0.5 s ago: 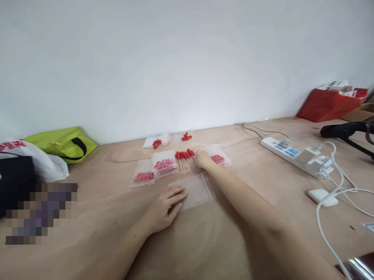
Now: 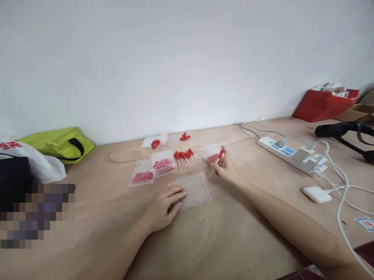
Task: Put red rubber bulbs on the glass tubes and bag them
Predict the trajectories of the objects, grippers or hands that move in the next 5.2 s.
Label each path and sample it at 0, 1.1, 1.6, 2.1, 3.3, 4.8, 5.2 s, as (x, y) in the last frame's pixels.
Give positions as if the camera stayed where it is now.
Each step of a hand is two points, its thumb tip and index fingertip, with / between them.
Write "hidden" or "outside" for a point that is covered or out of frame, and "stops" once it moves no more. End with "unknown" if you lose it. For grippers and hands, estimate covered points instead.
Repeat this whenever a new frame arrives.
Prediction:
glass dropper with red bulb: (217, 163) (202, 183) (194, 192) stops
glass dropper with red bulb: hidden hidden hidden (193, 159) (205, 178) (192, 189) (192, 189)
glass dropper with red bulb: hidden hidden hidden hidden hidden (192, 160) (223, 167)
left hand: (178, 203)/(188, 194) (179, 203)/(184, 186) (179, 203)/(184, 188) (179, 204)/(180, 199) (180, 205)/(183, 187) (180, 206)/(185, 193) (181, 205)/(185, 193)
right hand: (212, 163)/(220, 148) (206, 185)/(208, 182) (209, 171)/(205, 170) (193, 159)/(192, 152) (208, 175)/(211, 174) (189, 160)/(192, 157) (220, 166)/(231, 152)

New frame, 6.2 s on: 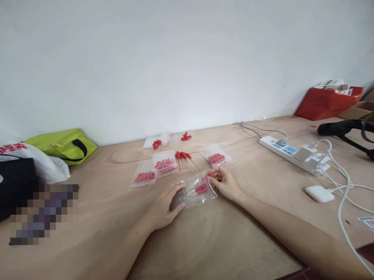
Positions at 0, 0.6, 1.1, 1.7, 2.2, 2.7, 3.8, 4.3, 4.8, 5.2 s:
glass dropper with red bulb: (203, 179) (195, 185) hidden hidden hidden hidden hidden hidden hidden hidden
glass dropper with red bulb: hidden hidden (197, 154) (222, 166) (205, 175) (196, 184) hidden hidden hidden hidden
glass dropper with red bulb: hidden hidden hidden hidden hidden hidden (196, 155) (225, 167) (220, 171) (218, 172)
left hand: (182, 203)/(185, 186) (182, 204)/(189, 192) (182, 205)/(188, 190) (183, 204)/(188, 191) (182, 204)/(185, 186) (182, 203)/(186, 185) (182, 205)/(187, 191) (183, 204)/(188, 191) (182, 203)/(187, 188) (182, 203)/(188, 195)
right hand: (207, 177)/(211, 174) (205, 166)/(201, 164) (196, 162)/(195, 149) (219, 163)/(227, 157) (209, 172)/(210, 168) (205, 178)/(202, 180) (197, 160)/(199, 151) (222, 166)/(230, 156) (218, 169)/(224, 163) (219, 168)/(224, 166)

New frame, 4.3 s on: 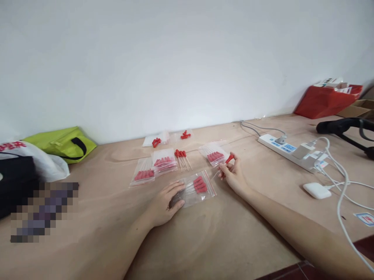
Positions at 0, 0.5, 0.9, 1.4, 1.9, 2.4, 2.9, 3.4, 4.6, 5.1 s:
clear zip bag: (196, 188) (195, 188) (195, 188) (195, 187) (194, 188) (197, 194) (204, 152) stops
clear zip bag: hidden hidden hidden hidden hidden hidden hidden (228, 146) (188, 188) (188, 188)
glass dropper with red bulb: (223, 165) (219, 169) (216, 169) (208, 177) (196, 186) hidden hidden hidden hidden hidden
left hand: (182, 201)/(186, 189) (181, 201)/(186, 186) (181, 201)/(187, 192) (182, 201)/(188, 189) (182, 200)/(187, 186) (182, 204)/(187, 187) (182, 202)/(183, 180) (183, 206)/(184, 182) (173, 195)/(183, 198) (182, 202)/(186, 190)
right hand: (220, 164)/(229, 154) (217, 167)/(223, 161) (218, 166)/(222, 164) (207, 177)/(213, 175) (205, 183)/(204, 185) (200, 181)/(205, 183) (212, 146)/(216, 150) (228, 151)/(234, 149) (192, 168)/(190, 169) (187, 158)/(187, 153)

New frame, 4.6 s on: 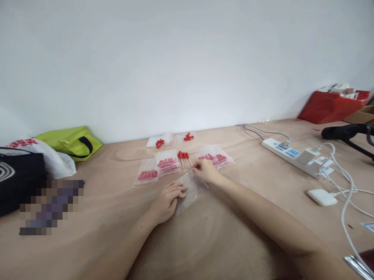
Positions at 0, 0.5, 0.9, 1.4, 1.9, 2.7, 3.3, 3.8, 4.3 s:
glass dropper with red bulb: hidden (189, 161) (219, 165) (223, 167) (212, 175) (197, 190) (199, 188) (197, 192) (198, 194)
left hand: (176, 195)/(186, 198) (184, 203)/(189, 191) (182, 203)/(190, 188) (185, 206)/(188, 187) (185, 206)/(189, 187) (185, 206)/(190, 187) (183, 200)/(188, 192) (182, 199)/(187, 192) (183, 200)/(182, 200)
right hand: (195, 169)/(193, 171) (190, 159)/(190, 154) (217, 162)/(224, 150) (221, 165)/(227, 159) (218, 167)/(217, 166) (203, 188)/(206, 186) (207, 186)/(210, 183) (205, 190)/(207, 192) (197, 165)/(195, 164)

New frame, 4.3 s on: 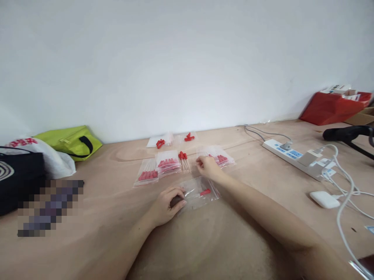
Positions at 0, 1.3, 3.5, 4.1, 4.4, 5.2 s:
glass dropper with red bulb: hidden (227, 167) (198, 191) (198, 191) (198, 191) hidden
glass dropper with red bulb: hidden (204, 163) hidden (228, 167) (224, 170) (199, 190)
left hand: (184, 201)/(183, 201) (183, 201)/(183, 202) (184, 203)/(189, 197) stops
right hand: (198, 166)/(196, 165) (222, 170)/(235, 155) unknown

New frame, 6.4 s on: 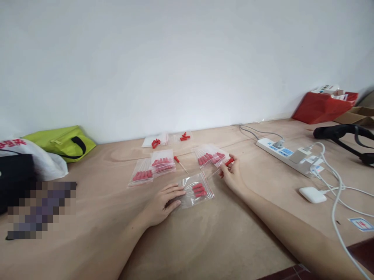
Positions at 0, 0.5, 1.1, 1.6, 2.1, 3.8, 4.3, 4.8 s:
clear zip bag: (195, 191) (195, 191) (194, 190) (194, 192) (194, 192) (195, 191) (200, 192) (195, 179)
glass dropper with red bulb: (224, 166) (204, 177) (192, 186) hidden hidden hidden hidden hidden
glass dropper with red bulb: (180, 163) (180, 163) (180, 163) (180, 163) (186, 154) (190, 184) hidden hidden
left hand: (179, 202)/(187, 194) (179, 201)/(183, 185) (179, 201)/(183, 185) (179, 201)/(184, 192) (178, 202)/(183, 193) (179, 201)/(185, 188) (180, 186)/(189, 184) (188, 182)/(191, 176)
right hand: (221, 165)/(229, 156) (211, 169)/(209, 168) (199, 181)/(198, 182) (194, 169)/(191, 167) (187, 159)/(189, 144) (200, 179)/(201, 183) (209, 184)/(211, 179) (203, 182)/(205, 177)

